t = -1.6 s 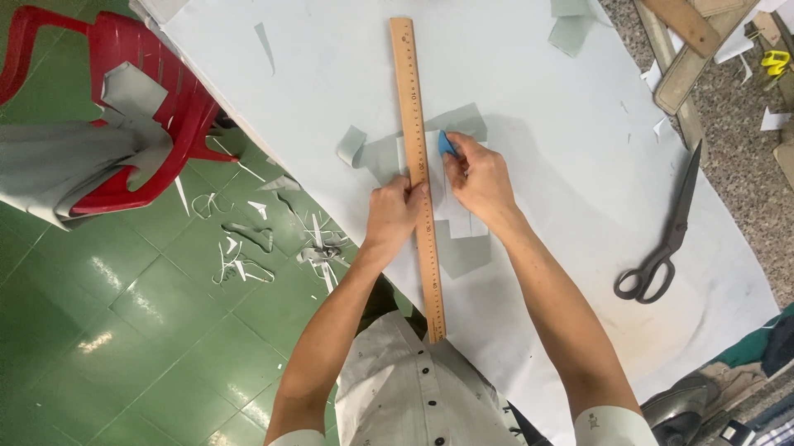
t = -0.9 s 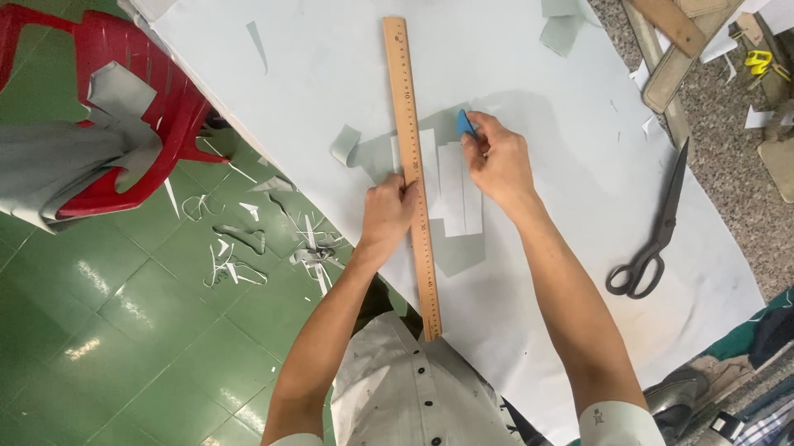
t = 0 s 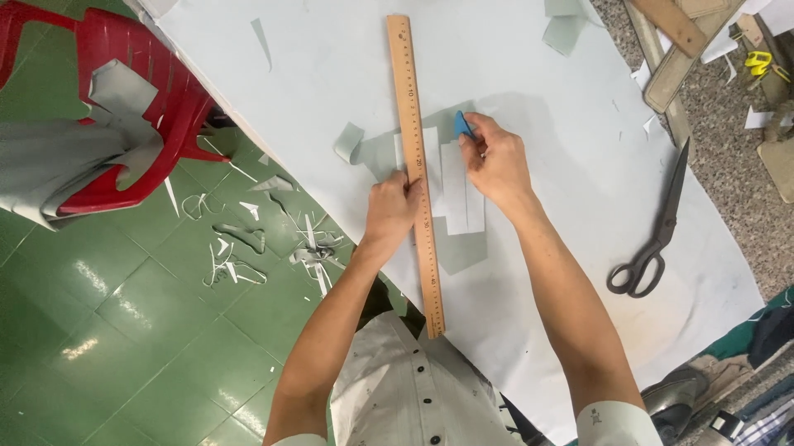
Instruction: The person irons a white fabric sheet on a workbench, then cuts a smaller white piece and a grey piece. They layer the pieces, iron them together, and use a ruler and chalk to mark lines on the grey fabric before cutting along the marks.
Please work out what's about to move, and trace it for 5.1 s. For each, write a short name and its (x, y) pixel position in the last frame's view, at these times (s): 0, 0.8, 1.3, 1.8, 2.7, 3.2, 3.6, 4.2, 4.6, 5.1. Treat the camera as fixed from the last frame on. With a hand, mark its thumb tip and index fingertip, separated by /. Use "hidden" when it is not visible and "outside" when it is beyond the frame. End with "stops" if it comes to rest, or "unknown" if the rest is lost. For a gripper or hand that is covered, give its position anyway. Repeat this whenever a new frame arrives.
wooden ruler: (417, 177) (416, 177) (416, 177) (417, 177) (418, 177) (417, 177) (417, 177) (417, 176) (415, 179) (294, 105)
blue tailor's chalk: (463, 125) (458, 128) (451, 130) (437, 133) (429, 126) (438, 123) (432, 130) (427, 131) (474, 246) (558, 207)
left hand: (420, 183)/(411, 195) (418, 181)/(410, 193) (419, 182)/(410, 193) (422, 181)/(411, 193) (420, 180)/(411, 191) (421, 181)/(410, 191) (421, 180)/(409, 192) (419, 182)/(410, 191) (418, 181)/(409, 190) (291, 118)/(308, 152)
right hand: (465, 139)/(466, 120) (462, 142)/(463, 123) (455, 143)/(456, 125) (442, 145)/(442, 128) (431, 138)/(432, 120) (440, 136)/(441, 118) (434, 143)/(435, 125) (429, 142)/(429, 127) (482, 262)/(478, 244) (633, 269)/(660, 248)

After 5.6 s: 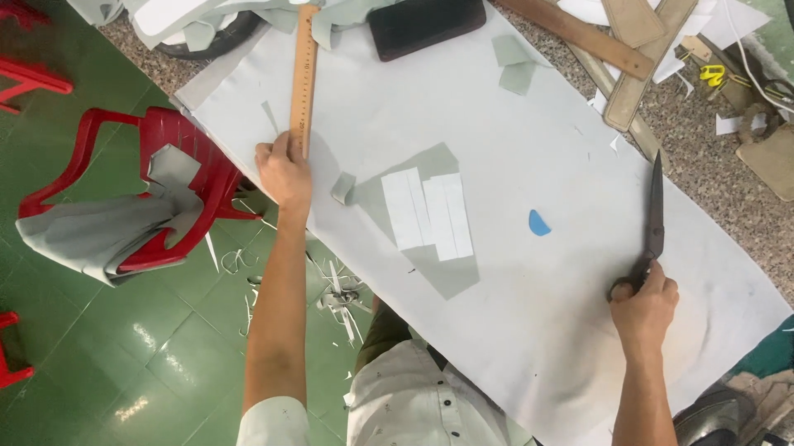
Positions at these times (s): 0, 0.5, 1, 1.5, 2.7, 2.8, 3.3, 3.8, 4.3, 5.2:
large black scissors: (653, 245) (649, 247) (592, 257) (433, 314) (374, 277) (381, 276) (404, 282) (457, 315) (435, 334) (404, 266)
left hand: (292, 142)/(288, 133) (312, 157)/(289, 144) (375, 202)/(362, 172) (417, 191)/(437, 161) (421, 193)/(445, 178) (420, 192)/(445, 176) (420, 195)/(445, 170) (417, 190)/(431, 147) (370, 243)/(372, 245) (380, 215)/(383, 223)
right hand: (630, 289)/(657, 262) (633, 291)/(635, 288) (566, 291)/(566, 275) (397, 343)/(402, 327) (341, 283)/(336, 271) (350, 283)/(342, 271) (378, 293)/(365, 278) (428, 332)/(420, 324) (441, 371)/(430, 370) (409, 299)/(402, 308)

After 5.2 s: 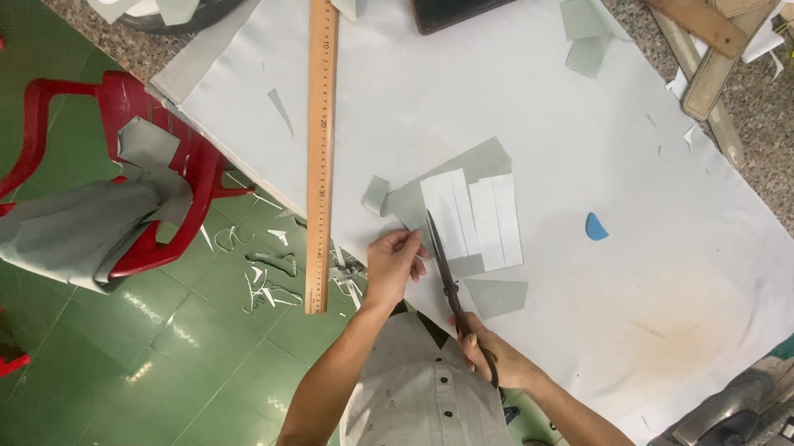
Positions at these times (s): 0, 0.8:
large black scissors: (454, 295) (442, 266)
right hand: (464, 334)/(446, 329) (451, 299)/(441, 311)

